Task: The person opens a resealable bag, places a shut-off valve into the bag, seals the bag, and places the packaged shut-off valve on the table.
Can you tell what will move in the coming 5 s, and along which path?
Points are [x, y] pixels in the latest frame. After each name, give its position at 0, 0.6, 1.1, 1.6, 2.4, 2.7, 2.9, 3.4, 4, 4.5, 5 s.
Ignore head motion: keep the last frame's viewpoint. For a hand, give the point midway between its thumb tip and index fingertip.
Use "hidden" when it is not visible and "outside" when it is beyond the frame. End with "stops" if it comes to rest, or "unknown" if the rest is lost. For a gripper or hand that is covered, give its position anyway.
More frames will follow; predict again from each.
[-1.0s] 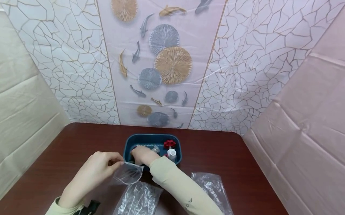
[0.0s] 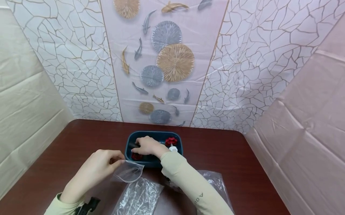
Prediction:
small clear resealable bag: [128, 172] [127, 173] [127, 174] [127, 173] [123, 180] [126, 184] [127, 188] [128, 189] [131, 190] [133, 188] [133, 188]
black shut-off valve with red handwheel: [135, 150] [138, 138] [142, 134] [139, 152] [136, 176] [137, 181] [137, 185] stops
left hand: [129, 161] [128, 162] [130, 163] [131, 162] [136, 166] [139, 170] [140, 173] [139, 173] [138, 176] [134, 180] [132, 179]
right hand: [138, 147] [142, 138] [146, 134] [144, 150] [139, 175] [140, 179] [140, 183] [142, 183] [144, 179] [148, 178] [148, 176]

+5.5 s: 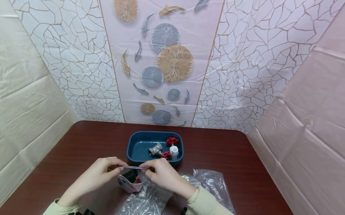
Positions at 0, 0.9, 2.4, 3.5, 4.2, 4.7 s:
small clear resealable bag: [132, 180] [132, 176] [142, 182] [146, 182] stops
black shut-off valve with red handwheel: [132, 179] [133, 178] [142, 182] [145, 183] [142, 185] [142, 185]
left hand: [131, 167] [127, 163] [142, 172] [144, 179] [140, 177] [141, 176]
right hand: [146, 168] [148, 159] [160, 169] [157, 178] [163, 178] [163, 177]

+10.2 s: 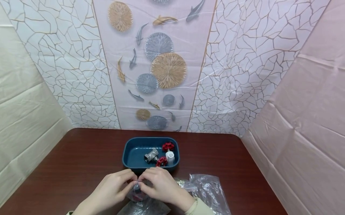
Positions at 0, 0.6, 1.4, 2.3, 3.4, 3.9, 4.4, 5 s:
small clear resealable bag: [137, 192] [137, 192] [140, 191] [142, 191] [144, 190] [143, 190] [138, 188] [119, 176]
black shut-off valve with red handwheel: [137, 192] [137, 192] [139, 192] [139, 192] [139, 193] [137, 193] [135, 190] [118, 180]
left hand: [142, 182] [141, 182] [141, 182] [141, 180] [139, 180] [139, 183] [133, 179] [110, 164]
right hand: [142, 181] [143, 181] [149, 183] [158, 182] [167, 184] [166, 184] [160, 178] [141, 163]

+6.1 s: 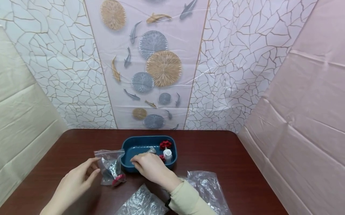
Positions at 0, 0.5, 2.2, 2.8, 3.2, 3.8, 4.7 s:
crinkled clear resealable bag: [142, 204] [142, 204] [140, 197] [140, 193] [140, 190] [138, 193] [134, 179]
left hand: [105, 165] [114, 188] outside [136, 194] [136, 192] [142, 187] [127, 164]
right hand: [136, 162] [142, 178] [154, 207] [154, 191] [154, 192] [147, 193] [148, 199]

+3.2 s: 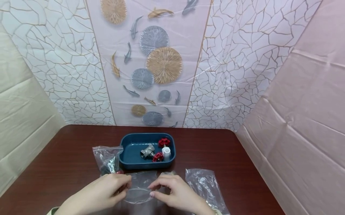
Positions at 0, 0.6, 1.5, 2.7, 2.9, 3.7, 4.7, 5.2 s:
crinkled clear resealable bag: [140, 189] [138, 190] [135, 179] [134, 174] [134, 174] [135, 176] [136, 176] [135, 179]
left hand: [134, 190] [141, 185] [126, 161] [132, 162] [132, 162] [134, 164] [135, 165] [135, 168]
right hand: [153, 189] [146, 191] [147, 197] [172, 150] [169, 147] [149, 152] [148, 147] [152, 150]

